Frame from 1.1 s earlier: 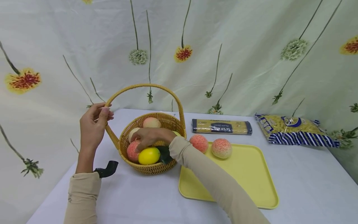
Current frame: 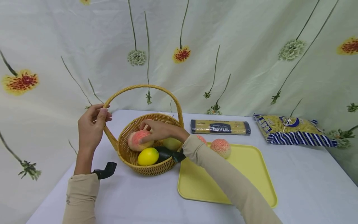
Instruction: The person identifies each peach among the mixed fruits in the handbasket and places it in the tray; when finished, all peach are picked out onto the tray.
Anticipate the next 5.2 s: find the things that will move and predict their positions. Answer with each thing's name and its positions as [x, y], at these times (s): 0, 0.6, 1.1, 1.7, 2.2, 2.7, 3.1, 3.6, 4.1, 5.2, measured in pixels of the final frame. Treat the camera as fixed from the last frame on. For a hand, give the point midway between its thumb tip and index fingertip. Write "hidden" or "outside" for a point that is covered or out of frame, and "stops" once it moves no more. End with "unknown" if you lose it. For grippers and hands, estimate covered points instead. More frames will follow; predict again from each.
pink and cream peach: [142, 141] [151, 137] [162, 136] [176, 143] [187, 145] [201, 144] [209, 147] [218, 147] [226, 146] [240, 145]
right hand: [133, 136] [142, 135] [154, 134] [168, 140] [179, 141] [194, 141] [202, 143] [210, 143] [218, 142] [233, 140]

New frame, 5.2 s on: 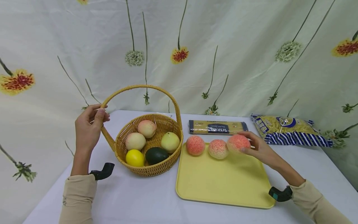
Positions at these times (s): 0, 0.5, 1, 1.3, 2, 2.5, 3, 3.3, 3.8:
pink and cream peach: [238, 145] [243, 148] [243, 151] stops
right hand: [231, 140] [234, 143] [234, 146] [235, 146] [236, 147] [236, 145] [231, 135] [221, 133] [200, 136]

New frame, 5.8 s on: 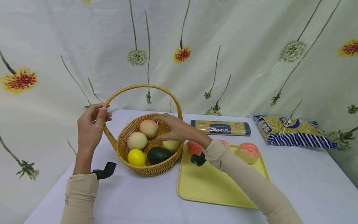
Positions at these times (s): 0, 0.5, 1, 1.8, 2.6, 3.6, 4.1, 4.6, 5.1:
right hand: [147, 129] [137, 130] [133, 129] [128, 130] [126, 129] [125, 131] [124, 136] [129, 139] [130, 141]

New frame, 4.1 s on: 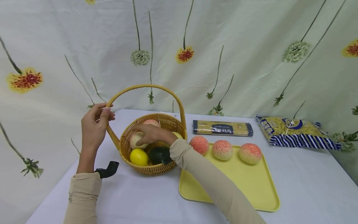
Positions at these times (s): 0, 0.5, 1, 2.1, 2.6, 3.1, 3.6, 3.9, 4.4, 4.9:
cream peach with pink blush: [138, 141] [139, 141] [140, 143] [141, 142] [142, 140] [145, 137] [151, 134] [155, 137] [159, 140] [162, 148]
right hand: [127, 136] [132, 138] [133, 141] [133, 140] [133, 138] [136, 136] [141, 134] [144, 136] [150, 138] [153, 146]

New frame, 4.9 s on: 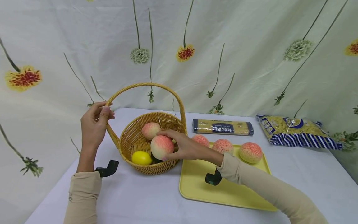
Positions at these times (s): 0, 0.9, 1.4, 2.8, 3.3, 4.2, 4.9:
cream peach with pink blush: [162, 147] [173, 152] [183, 157] [198, 170] stops
right hand: [153, 146] [164, 151] [174, 155] [189, 169] [189, 167] [189, 165] [177, 146]

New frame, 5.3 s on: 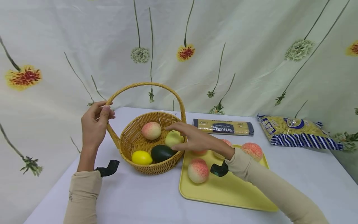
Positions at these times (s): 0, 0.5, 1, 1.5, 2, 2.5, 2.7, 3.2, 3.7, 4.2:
right hand: [162, 138] [147, 133] [144, 126] [143, 123] [140, 123] [139, 122] [139, 122] [138, 122] [142, 126] [143, 132]

